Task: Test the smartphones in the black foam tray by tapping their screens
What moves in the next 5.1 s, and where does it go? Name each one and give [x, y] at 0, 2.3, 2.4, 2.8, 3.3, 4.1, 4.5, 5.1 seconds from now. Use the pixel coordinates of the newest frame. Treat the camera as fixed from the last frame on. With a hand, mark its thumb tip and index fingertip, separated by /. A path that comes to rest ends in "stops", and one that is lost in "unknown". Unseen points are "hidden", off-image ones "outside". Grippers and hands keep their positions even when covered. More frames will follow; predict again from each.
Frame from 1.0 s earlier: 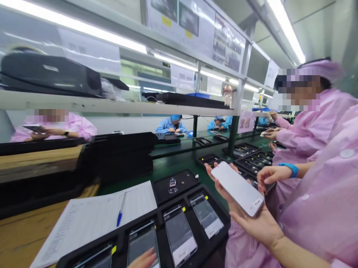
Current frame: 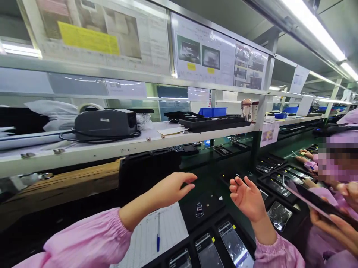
smartphone in clear plastic bag: hidden [223, 116] [220, 125] [212, 149] [196, 190] [176, 233] [170, 227] [158, 229]
left hand: [194, 184]/[197, 180] [222, 115]/[220, 114] [218, 126]/[217, 124] [206, 143]/[205, 142] [189, 194]/[191, 193] [151, 212]/[186, 201] [140, 215]/[176, 196] [133, 216]/[168, 201]

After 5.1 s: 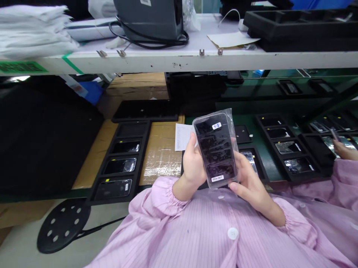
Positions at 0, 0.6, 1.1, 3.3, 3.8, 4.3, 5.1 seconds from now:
smartphone in clear plastic bag: [216, 149] [210, 146] [181, 150] [190, 179] [196, 170] [207, 175] [208, 173]
blue stylus pen: hidden hidden hidden hidden hidden [240, 176] [248, 144]
left hand: [195, 132]/[225, 134] [191, 130]/[221, 131] [166, 137]/[185, 132] [181, 157]/[203, 168] [190, 152]/[207, 159] [205, 153]/[219, 162] [202, 149]/[215, 157]
right hand: [227, 184]/[228, 151] [233, 162]/[231, 151] [294, 136]/[289, 139] unknown

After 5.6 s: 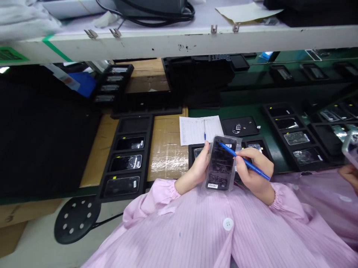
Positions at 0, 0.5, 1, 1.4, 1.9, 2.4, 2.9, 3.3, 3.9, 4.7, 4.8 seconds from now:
smartphone in clear plastic bag: [222, 163] [220, 157] [215, 147] [198, 166] [206, 174] [207, 173] [182, 162] [194, 152] [218, 147] [208, 145] [208, 145]
blue stylus pen: [244, 161] [241, 167] [269, 163] [257, 151] [244, 149] [236, 152] [254, 185] hidden hidden hidden hidden
left hand: [208, 140]/[230, 154] [205, 135]/[228, 143] [196, 128]/[219, 132] [203, 133]/[199, 164] [207, 140]/[222, 161] [214, 142]/[216, 166] [181, 140]/[197, 144] [186, 135]/[204, 135] [195, 129]/[223, 129] [184, 129]/[211, 126] [183, 130]/[212, 127]
right hand: [237, 158]/[235, 159] [235, 163]/[233, 167] [260, 159]/[260, 157] [250, 144]/[246, 151] [230, 150]/[234, 155] [223, 157]/[225, 158] [252, 182]/[250, 186] [251, 197]/[248, 192] [247, 153]/[243, 140] [209, 173]/[229, 133] [210, 174]/[230, 133]

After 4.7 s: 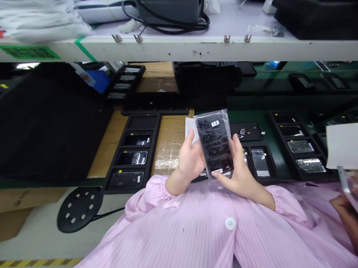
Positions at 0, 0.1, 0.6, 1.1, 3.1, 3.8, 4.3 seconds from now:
smartphone in clear plastic bag: [215, 144] [216, 145] [217, 145] [216, 148] [214, 147] [207, 139] [206, 144]
left hand: [193, 128]/[219, 127] [192, 129]/[220, 128] [193, 135]/[220, 131] [192, 137]/[218, 132] [191, 136]/[214, 130] [191, 130]/[212, 127] [192, 134]/[209, 131]
right hand: [214, 171]/[235, 135] [216, 172]/[237, 135] [222, 173]/[240, 136] [233, 172]/[236, 140] [241, 162]/[233, 148] [210, 177]/[208, 181] [210, 170]/[209, 174]

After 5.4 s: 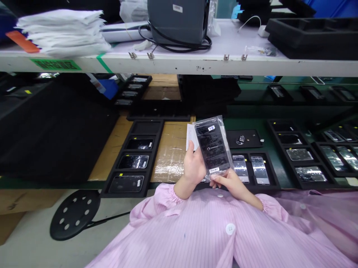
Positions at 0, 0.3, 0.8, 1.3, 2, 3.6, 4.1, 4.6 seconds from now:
smartphone in clear plastic bag: [213, 147] [210, 149] [216, 163] [218, 180] [213, 175] hidden [228, 158] [237, 176]
left hand: [192, 138]/[213, 138] [193, 144]/[209, 145] [203, 161]/[215, 157] [206, 183]/[216, 174] [200, 175]/[208, 166] unknown
right hand: [209, 176]/[210, 183] [208, 174]/[209, 181] [213, 184]/[213, 186] [219, 201]/[217, 202] [218, 198]/[218, 197] [254, 144]/[253, 149] [233, 172]/[235, 154] [253, 175]/[246, 162]

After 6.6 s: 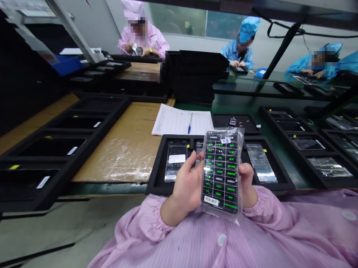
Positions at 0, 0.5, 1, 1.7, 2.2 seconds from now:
smartphone in clear plastic bag: [222, 171] [224, 172] [220, 172] [211, 166] [207, 166]
left hand: [199, 152]/[203, 161] [199, 155]/[203, 163] [197, 152]/[209, 159] [187, 150]/[212, 144] [181, 151]/[207, 143]

